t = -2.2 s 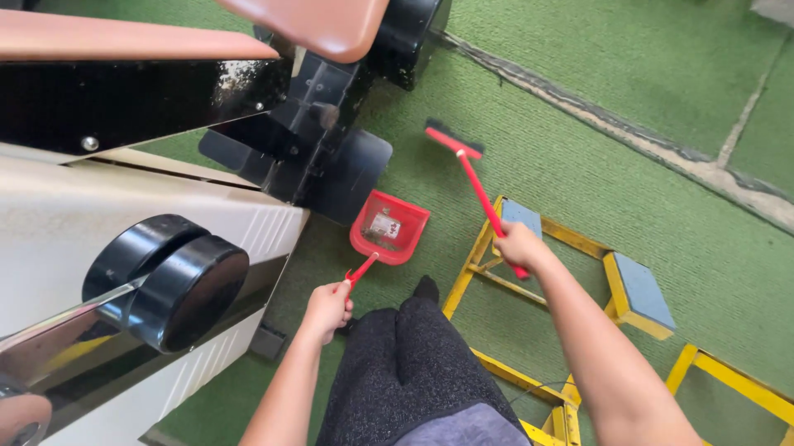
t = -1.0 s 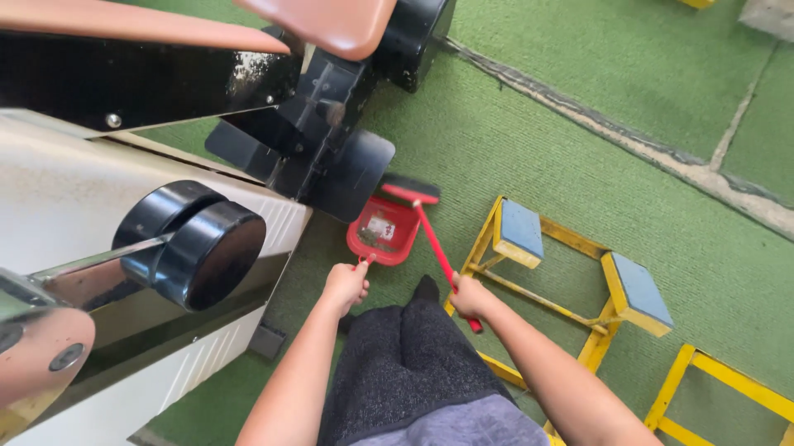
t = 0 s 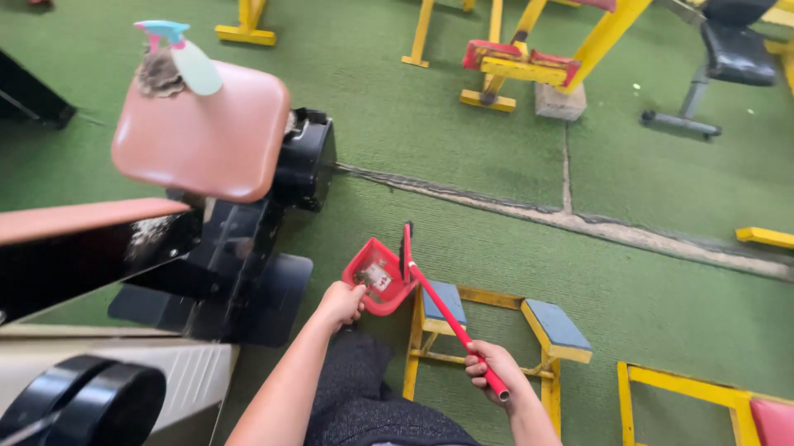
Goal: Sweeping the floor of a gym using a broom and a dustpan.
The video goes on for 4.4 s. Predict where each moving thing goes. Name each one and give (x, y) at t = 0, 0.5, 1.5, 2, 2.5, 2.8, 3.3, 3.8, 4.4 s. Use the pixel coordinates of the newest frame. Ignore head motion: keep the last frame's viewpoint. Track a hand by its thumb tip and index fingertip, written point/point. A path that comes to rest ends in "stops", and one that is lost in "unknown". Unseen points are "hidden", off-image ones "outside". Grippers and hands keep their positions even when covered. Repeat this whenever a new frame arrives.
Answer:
red dustpan: (378, 278) (426, 216) (465, 181) (469, 181) (460, 176) (451, 168) (438, 144) (431, 137) (428, 136)
red broom with black bristles: (442, 307) (448, 261) (549, 257) (476, 237) (521, 234) (443, 216) (503, 212) (422, 181) (458, 191)
left hand: (364, 286)/(362, 302) (403, 221)/(394, 232) (446, 175)/(428, 178) (447, 182)/(433, 185) (443, 180)/(431, 181) (436, 173)/(423, 175) (411, 133)/(398, 138) (420, 135)/(410, 136) (415, 139)/(403, 139)
right hand: (470, 343)/(473, 349) (466, 298)/(466, 305) (538, 285)/(534, 287) (450, 263)/(455, 262) (500, 266)/(504, 263) (419, 235)/(429, 235) (487, 237)/(488, 238) (407, 200)/(414, 199) (434, 206)/(433, 208)

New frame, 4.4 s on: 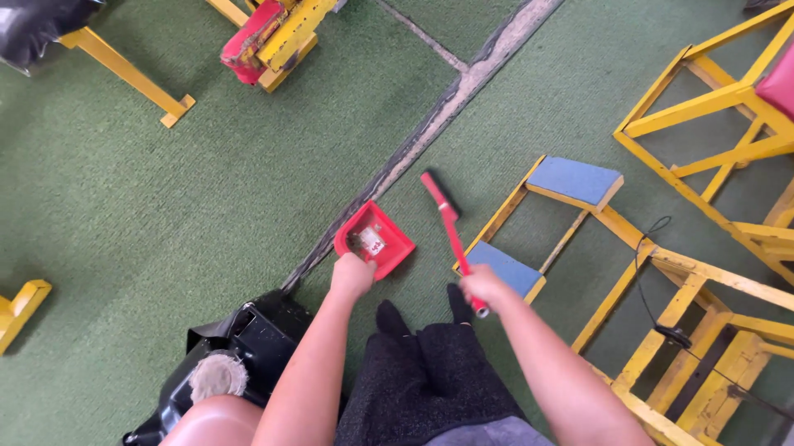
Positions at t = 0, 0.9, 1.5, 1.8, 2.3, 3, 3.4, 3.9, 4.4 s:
red dustpan: (373, 242) (451, 194) (523, 131) (530, 126) (532, 134) (526, 132) (512, 131) (482, 135) (493, 128)
red broom with black bristles: (455, 243) (510, 227) (636, 102) (586, 147) (577, 167) (557, 191) (529, 183) (513, 195) (571, 107)
left hand: (373, 263)/(361, 272) (423, 217)/(414, 231) (505, 154)/(496, 166) (514, 155)/(505, 164) (512, 155)/(503, 166) (509, 154)/(500, 165) (499, 153)/(492, 163) (453, 148)/(446, 161) (468, 138)/(462, 151)
right hand: (463, 286)/(461, 285) (524, 275)/(525, 282) (628, 142)/(623, 146) (575, 184)/(574, 186) (596, 216)/(588, 204) (577, 235)/(563, 235) (521, 221)/(517, 219) (526, 244)/(522, 231) (577, 134)/(568, 143)

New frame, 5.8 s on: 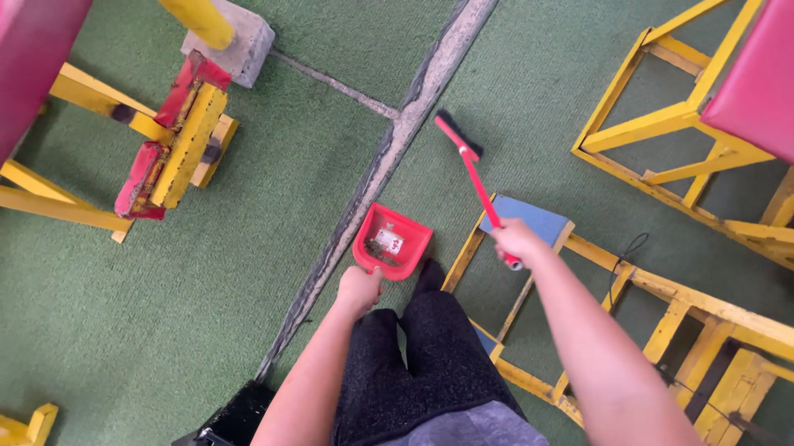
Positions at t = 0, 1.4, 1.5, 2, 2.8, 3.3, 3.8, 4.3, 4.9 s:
red dustpan: (391, 243) (356, 299) (363, 293) (433, 201) (454, 167) (434, 158) (426, 152) (490, 103) (603, 92)
red broom with black bristles: (480, 190) (403, 348) (411, 341) (549, 195) (505, 225) (479, 189) (447, 183) (542, 161) (673, 201)
left hand: (380, 269)/(378, 290) (332, 314)/(331, 326) (332, 304)/(333, 315) (396, 232)/(396, 244) (435, 192)/(429, 208) (421, 187)/(418, 199) (419, 149)/(413, 164) (455, 105)/(441, 117) (566, 78)/(546, 84)
right hand: (492, 233)/(487, 229) (431, 410)/(426, 378) (438, 406)/(432, 371) (551, 240)/(550, 240) (533, 277)/(518, 255) (469, 237)/(471, 229) (454, 236)/(461, 240) (537, 205)/(530, 201) (656, 222)/(649, 225)

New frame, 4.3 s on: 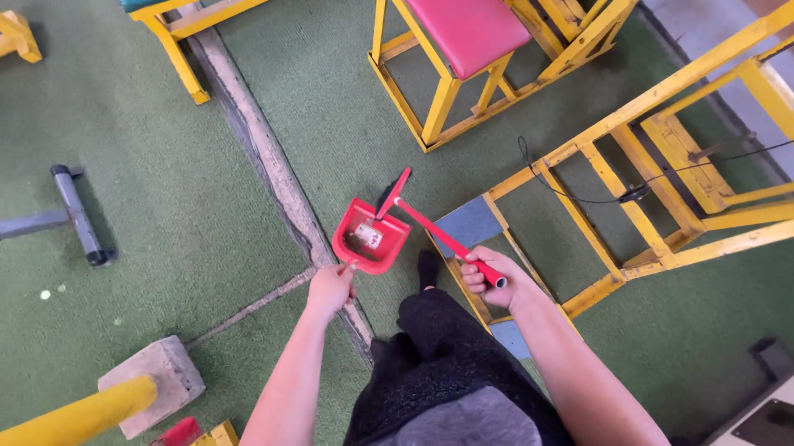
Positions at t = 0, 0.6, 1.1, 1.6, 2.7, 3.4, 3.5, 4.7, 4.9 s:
red dustpan: (368, 237) (410, 150) (411, 134) (392, 143) (376, 156) (344, 153) (338, 155) stops
red broom with black bristles: (438, 233) (515, 144) (456, 171) (473, 163) (403, 194) (382, 149) (380, 135) (386, 97) (367, 94)
left hand: (354, 265)/(355, 278) (385, 173)/(379, 184) (402, 153)/(393, 159) (389, 160)/(378, 170) (369, 174)/(363, 186) (313, 180)/(306, 198) (313, 181)/(308, 200) (334, 181)/(334, 203) (335, 183)/(337, 205)
right hand: (470, 257)/(463, 260) (526, 165)/(525, 170) (445, 209)/(447, 213) (498, 201)/(493, 190) (381, 229)/(381, 234) (400, 182)/(394, 171) (410, 171)/(403, 155) (426, 100)/(415, 99) (397, 113)/(392, 117)

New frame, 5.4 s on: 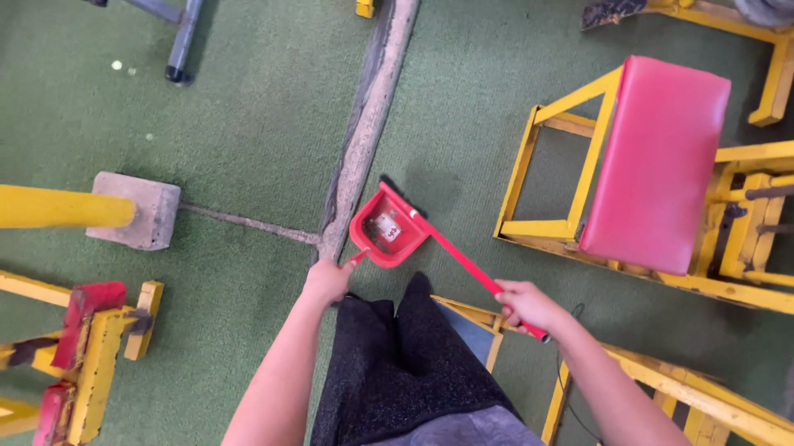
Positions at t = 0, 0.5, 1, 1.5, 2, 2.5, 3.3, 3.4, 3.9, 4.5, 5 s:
red dustpan: (388, 228) (369, 236) (367, 240) (363, 242) (350, 255) (354, 262) (425, 181) stops
red broom with black bristles: (462, 258) (422, 228) (449, 235) (413, 273) (399, 295) (398, 280) (506, 120) (521, 97) (499, 208) (485, 98) (505, 177)
left hand: (354, 264)/(339, 284) (345, 266)/(335, 286) (353, 257)/(343, 269) (347, 261)/(339, 278) (336, 274)/(333, 295) (347, 274)/(345, 297) (413, 221)/(413, 242) (423, 213)/(423, 231) (434, 213)/(425, 223) (432, 219)/(421, 233) (429, 222)/(424, 237)
right hand: (498, 299)/(489, 280) (440, 272)/(440, 254) (485, 271)/(478, 251) (441, 324)/(440, 301) (418, 334)/(416, 330) (423, 303)/(424, 306) (540, 124)/(545, 129) (541, 117)/(544, 121) (541, 234)/(521, 225) (512, 129)/(509, 131) (562, 187)/(538, 180)

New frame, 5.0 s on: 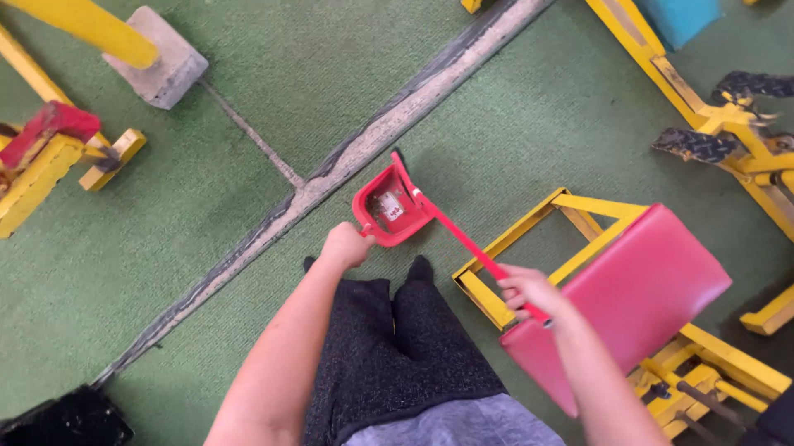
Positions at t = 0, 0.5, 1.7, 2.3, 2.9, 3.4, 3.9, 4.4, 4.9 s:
red dustpan: (391, 206) (396, 221) (366, 227) (366, 212) (371, 212) (372, 143) (301, 99) (262, 69) (251, 15)
red broom with black bristles: (465, 242) (505, 242) (399, 289) (495, 195) (427, 243) (422, 187) (373, 129) (348, 12) outside
left hand: (372, 239)/(361, 248) (380, 245)/(369, 245) (341, 244)/(331, 249) (339, 239)/(332, 252) (353, 226)/(345, 245) (329, 194)/(324, 217) (278, 148)/(276, 171) (261, 116)/(261, 140) (259, 42)/(250, 55)
right hand: (504, 284)/(493, 262) (496, 290)/(497, 288) (411, 336)/(408, 316) (487, 231)/(489, 233) (463, 277)/(448, 268) (449, 228)/(440, 208) (410, 161)/(416, 157) (391, 34)/(385, 38) outside

